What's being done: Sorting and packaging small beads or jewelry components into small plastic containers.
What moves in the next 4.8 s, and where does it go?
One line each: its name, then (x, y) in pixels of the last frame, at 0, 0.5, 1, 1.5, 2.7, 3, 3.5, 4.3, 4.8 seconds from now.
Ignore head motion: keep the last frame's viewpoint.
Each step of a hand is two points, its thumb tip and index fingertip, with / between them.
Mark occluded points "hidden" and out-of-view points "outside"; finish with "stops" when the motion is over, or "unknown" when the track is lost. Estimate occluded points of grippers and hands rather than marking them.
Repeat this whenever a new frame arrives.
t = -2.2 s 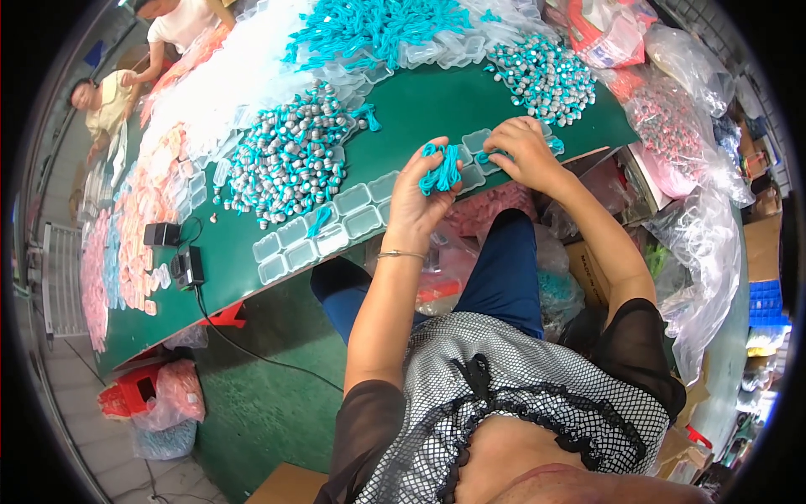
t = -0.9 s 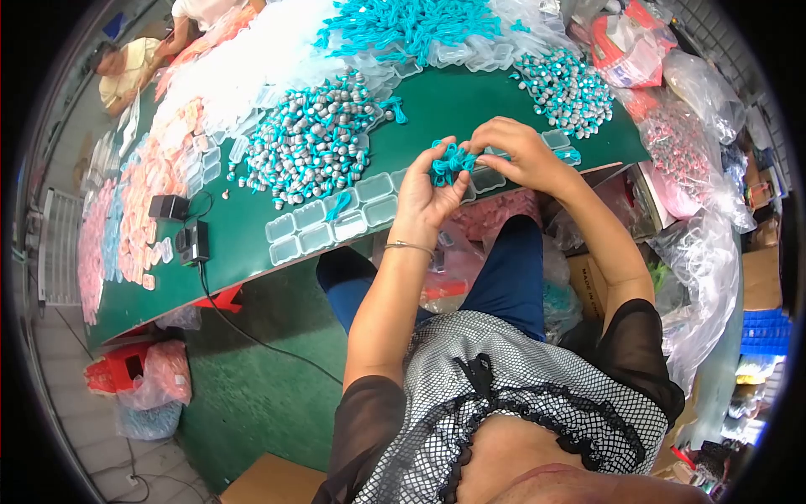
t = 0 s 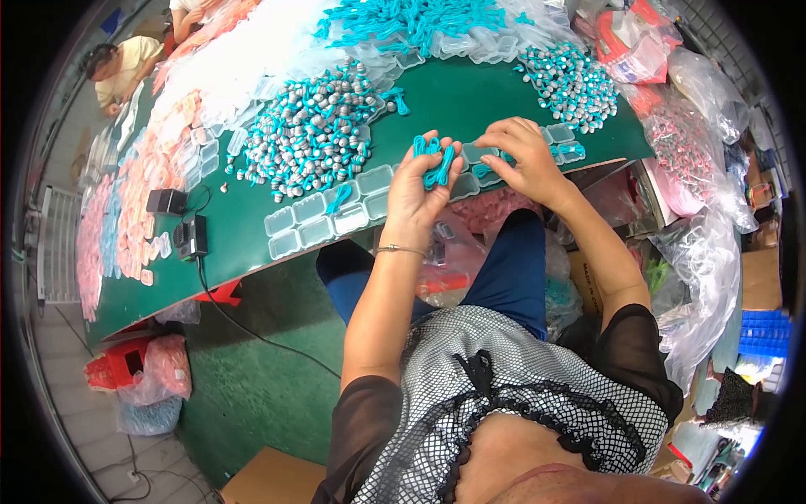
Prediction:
bunch of teal cords: (435, 161) (419, 168) (397, 168) (402, 171) (346, 180) (353, 180) (348, 182) (309, 199) (299, 202)
left hand: (438, 154)/(433, 132) (417, 157)/(410, 137) (397, 156)/(389, 137) (398, 156)/(396, 139) (355, 178)/(349, 163) (363, 177)/(357, 164) (362, 180)/(364, 169) (323, 197)/(324, 185) (313, 198)/(316, 187)
right hand: (487, 163)/(484, 150) (450, 168)/(448, 162) (472, 185)/(467, 181) (465, 174)/(460, 166) (435, 182)/(428, 181) (433, 183)/(426, 181) (380, 186)/(368, 173) (394, 198)/(391, 187) (388, 193)/(377, 184)

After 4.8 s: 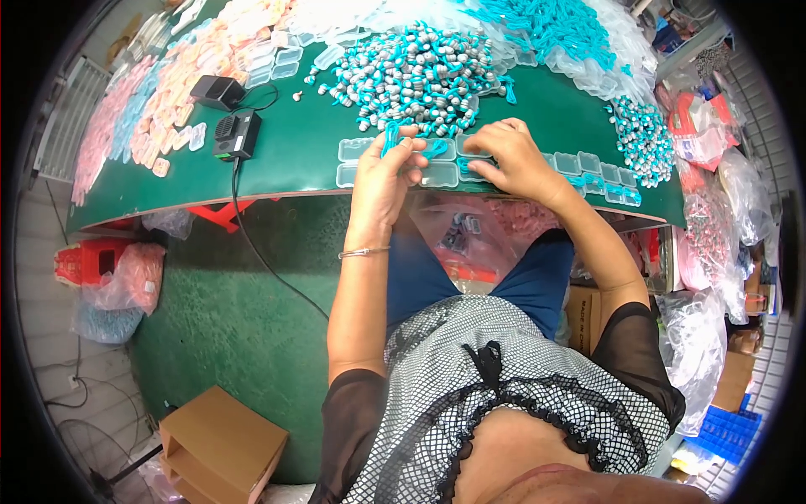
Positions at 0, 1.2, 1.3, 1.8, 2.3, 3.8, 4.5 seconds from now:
bunch of teal cords: (392, 139) (385, 151) (387, 151) (342, 149) (348, 143) (368, 161) (364, 161)
folded teal cord: (436, 149) (428, 167) hidden hidden hidden hidden hidden
left hand: (411, 140)/(413, 131) (390, 153)/(392, 140) (393, 154)/(395, 140) (353, 151)/(355, 138) (342, 159)/(340, 138) (349, 168)/(348, 145) (356, 188)/(347, 156)
right hand: (477, 166)/(471, 154) (438, 165)/(435, 153) (419, 164)/(413, 150) (414, 166)/(413, 157) (411, 169)/(410, 164) (405, 163)/(401, 156) (369, 168)/(366, 162)

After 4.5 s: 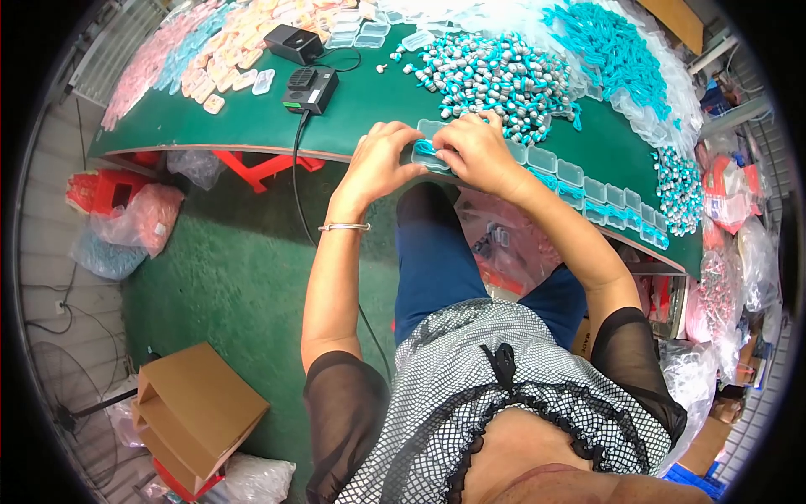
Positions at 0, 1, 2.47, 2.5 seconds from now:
bunch of teal cords: (426, 149) (422, 150) (406, 156) (406, 156)
right hand: (440, 154)/(439, 148) (437, 156)/(434, 149) (614, 197)/(615, 193) (616, 200)/(617, 195)

